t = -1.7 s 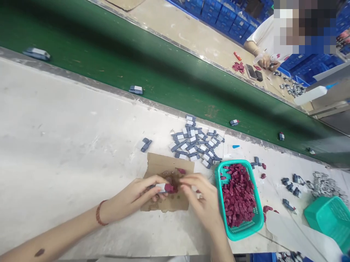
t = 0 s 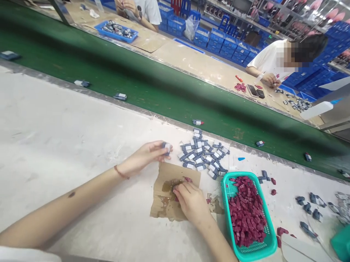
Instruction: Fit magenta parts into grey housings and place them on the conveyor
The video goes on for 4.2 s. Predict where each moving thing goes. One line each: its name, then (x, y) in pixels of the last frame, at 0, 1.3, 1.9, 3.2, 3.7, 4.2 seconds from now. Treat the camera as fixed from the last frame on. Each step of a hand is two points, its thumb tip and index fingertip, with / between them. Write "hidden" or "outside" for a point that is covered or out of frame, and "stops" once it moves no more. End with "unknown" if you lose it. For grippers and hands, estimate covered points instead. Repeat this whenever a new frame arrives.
grey housing with white label: (167, 148) (165, 176) (168, 187) (195, 116) (201, 120) (201, 120)
grey housing with white label: (120, 96) (120, 96) (120, 96) hidden hidden (152, 109)
small magenta part: hidden (175, 185) (173, 186) (200, 116) (206, 119) (206, 119)
white squeeze bottle with blue nozzle: (309, 253) (309, 253) (309, 253) hidden hidden (212, 239)
left hand: (172, 149)/(171, 150) (168, 181)/(171, 177) (170, 186)/(160, 201) (190, 121)/(190, 115) (156, 102)/(156, 103) (155, 111)/(154, 109)
right hand: (177, 189)/(175, 196) (180, 186)/(176, 191) (177, 188)/(174, 188) unknown

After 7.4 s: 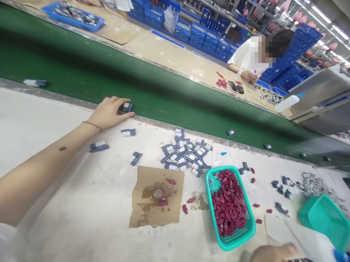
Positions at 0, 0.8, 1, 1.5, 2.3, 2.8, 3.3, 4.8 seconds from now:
grey housing with white label: (127, 108) (141, 162) (144, 178) (141, 182) (139, 179) (137, 184) (137, 187) (132, 157)
small magenta part: hidden hidden hidden (176, 190) (161, 185) (155, 185) (149, 188) (143, 154)
white squeeze bottle with blue nozzle: (295, 237) (282, 229) stops
left hand: (135, 111)/(130, 102) (146, 167)/(147, 166) (149, 182)/(152, 176) (150, 189)/(155, 179) (146, 185)/(153, 174) (144, 185)/(153, 185) (143, 186)/(143, 198) (137, 154)/(144, 159)
right hand: (284, 235)/(300, 224) (216, 197)/(210, 199) (218, 193)/(214, 193) (177, 192)/(174, 184) (164, 185)/(161, 185) (158, 186)/(154, 185) (154, 188)/(148, 190) (179, 176)/(174, 178)

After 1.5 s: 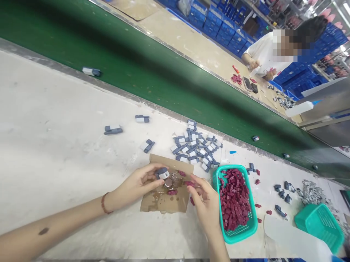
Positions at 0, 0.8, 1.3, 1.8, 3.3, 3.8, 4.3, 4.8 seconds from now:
grey housing with white label: (162, 173) (157, 168) (156, 172) (155, 174) (167, 151) (169, 98) (175, 104) (183, 112)
small magenta part: (190, 184) (173, 175) (167, 173) (161, 175) (171, 148) (174, 100) (179, 104) (185, 110)
left hand: (166, 180)/(169, 171) (161, 176)/(167, 165) (160, 175)/(167, 177) (160, 176)/(158, 188) (159, 145)/(162, 149) (168, 95)/(163, 92) (180, 110)/(180, 106) (178, 113)/(177, 108)
right hand: (191, 186)/(187, 177) (179, 178)/(175, 177) (174, 179)/(171, 177) (169, 180)/(164, 181) (193, 171)/(187, 172) (250, 206)/(245, 201) (227, 184)/(220, 184) (222, 188)/(215, 182)

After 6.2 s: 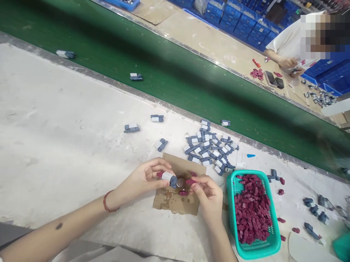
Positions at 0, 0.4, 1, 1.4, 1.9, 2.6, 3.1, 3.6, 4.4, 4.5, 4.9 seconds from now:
grey housing with white label: (169, 179) (168, 173) (173, 122) (271, 135) stops
grey housing with white label: (225, 123) (225, 123) (225, 123) (225, 123) (225, 123) (225, 123) (225, 123) (225, 123) (225, 123) (345, 173) (305, 140)
grey housing with white label: (136, 76) (136, 76) (136, 76) (156, 84) (176, 92) (184, 180) (187, 188) (185, 190) (240, 117) (236, 115) (236, 115)
grey housing with white label: (66, 54) (66, 54) (66, 54) (66, 54) (66, 54) (66, 54) (66, 54) (66, 54) (66, 54) (105, 63) (176, 79)
small magenta part: (160, 175) (164, 168) (181, 122) (230, 123) stops
small magenta part: (190, 183) (193, 179) (197, 181) (205, 184) (205, 181) (201, 187) (197, 190) (192, 191) (243, 120) stops
left hand: (172, 183)/(168, 171) (171, 178)/(172, 171) (178, 126)/(180, 122) (170, 91)/(171, 83) (172, 95)/(172, 102) (186, 180)/(184, 181) (183, 185)/(182, 181) (187, 192)/(180, 183) (207, 110)/(203, 108) (194, 106)/(194, 102) (173, 94)/(176, 95)
right hand: (193, 183)/(191, 181) (194, 181)/(193, 178) (199, 181)/(197, 178) (202, 181)/(200, 178) (205, 179)/(202, 177) (202, 186)/(198, 185) (198, 190)/(196, 189) (191, 193)/(187, 193) (306, 185)/(302, 177) (306, 156)/(308, 152) (289, 141)/(284, 137)

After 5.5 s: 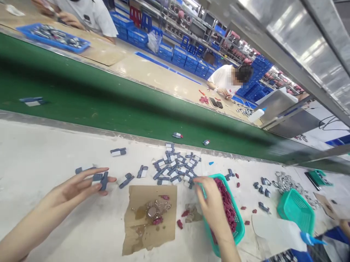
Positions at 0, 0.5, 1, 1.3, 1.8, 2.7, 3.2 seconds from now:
grey housing with white label: (132, 156) (137, 199) (135, 201) (130, 195) (129, 194) (128, 200) (126, 204)
small magenta part: hidden hidden (175, 199) (160, 193) (148, 204) (149, 203) (140, 203)
right hand: (198, 186)/(191, 181) (203, 190)/(199, 190) (176, 197)/(174, 196) (167, 192)/(162, 189) (153, 207)/(146, 207) (153, 204)/(148, 203) (147, 203)/(140, 204)

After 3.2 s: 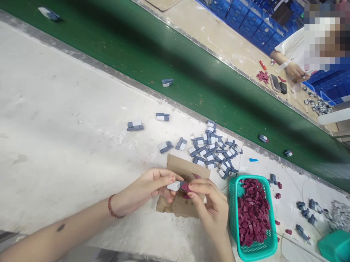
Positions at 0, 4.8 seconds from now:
left hand: (181, 178)/(182, 182) (204, 110)/(201, 104)

